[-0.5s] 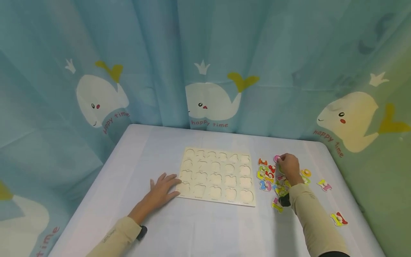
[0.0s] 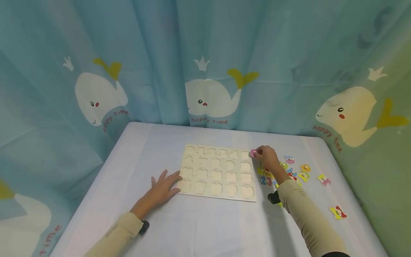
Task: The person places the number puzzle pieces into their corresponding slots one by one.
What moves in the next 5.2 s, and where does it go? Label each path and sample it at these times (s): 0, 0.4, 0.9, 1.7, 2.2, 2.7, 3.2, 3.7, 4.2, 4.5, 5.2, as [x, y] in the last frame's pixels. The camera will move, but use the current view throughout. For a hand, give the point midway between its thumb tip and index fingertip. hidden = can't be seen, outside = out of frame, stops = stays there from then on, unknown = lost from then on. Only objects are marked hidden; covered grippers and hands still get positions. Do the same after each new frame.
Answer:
pink number 0 puzzle piece: [254, 153] [234, 153] [216, 154] [199, 154] [192, 151] stops
right hand: [256, 153] [236, 153] [217, 154] [200, 155] [193, 150] [190, 150] [192, 147] [218, 142] [250, 143] [259, 150] [263, 156]

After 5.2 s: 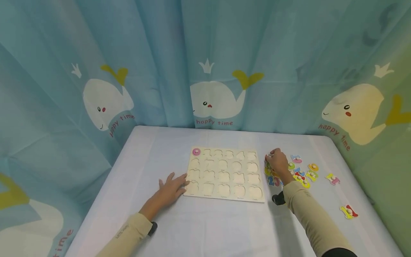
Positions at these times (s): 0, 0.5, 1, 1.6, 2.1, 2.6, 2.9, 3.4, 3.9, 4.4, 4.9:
orange-red number 1 puzzle piece: [268, 157] [267, 155] [258, 150] [242, 152] [221, 155] [215, 155] [211, 155] [207, 152] stops
right hand: [269, 156] [268, 154] [259, 149] [242, 150] [222, 153] [214, 154] [210, 154] [207, 152] [206, 151] [209, 151] [232, 152]

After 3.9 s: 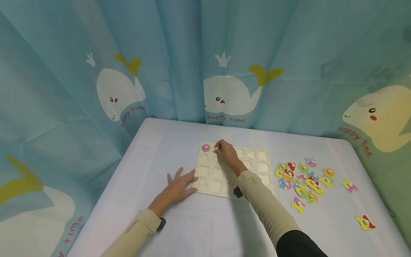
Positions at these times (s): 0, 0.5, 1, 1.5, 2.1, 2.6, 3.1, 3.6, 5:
blue number 2 puzzle piece: [311, 175] [311, 175] [311, 175] [311, 175] [311, 175] [311, 175] [311, 175] [311, 175] [305, 164]
right hand: [215, 148] [219, 148] [243, 151] [266, 153] [285, 159] [288, 165] [302, 169] [321, 170] [310, 161]

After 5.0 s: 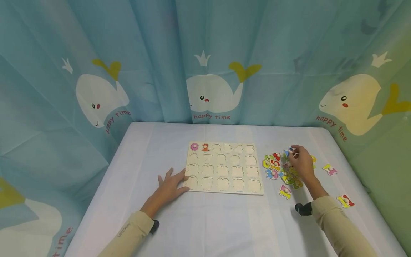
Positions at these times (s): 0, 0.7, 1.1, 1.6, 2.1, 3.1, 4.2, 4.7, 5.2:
blue number 2 puzzle piece: [288, 153] [258, 152] [240, 153] [228, 152] [219, 149] stops
right hand: [293, 151] [259, 149] [242, 151] [228, 150] [219, 146] [216, 143] [257, 152] [267, 155] [268, 151]

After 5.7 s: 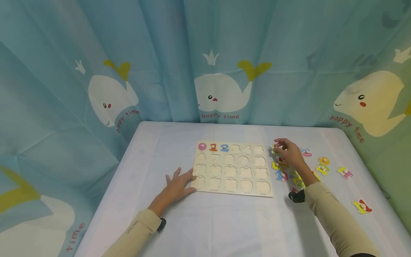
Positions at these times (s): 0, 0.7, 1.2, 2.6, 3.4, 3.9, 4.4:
green number 3 puzzle piece: [273, 149] [247, 151] [239, 147] [236, 148] stops
right hand: [274, 145] [246, 150] [238, 146] [236, 142] [271, 143] [285, 143] [290, 146]

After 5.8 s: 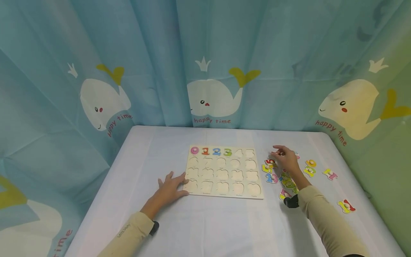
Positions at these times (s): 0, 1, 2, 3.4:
red number 4 puzzle piece: [274, 156] [241, 152] stops
right hand: [273, 150] [240, 149] [237, 149] [306, 157]

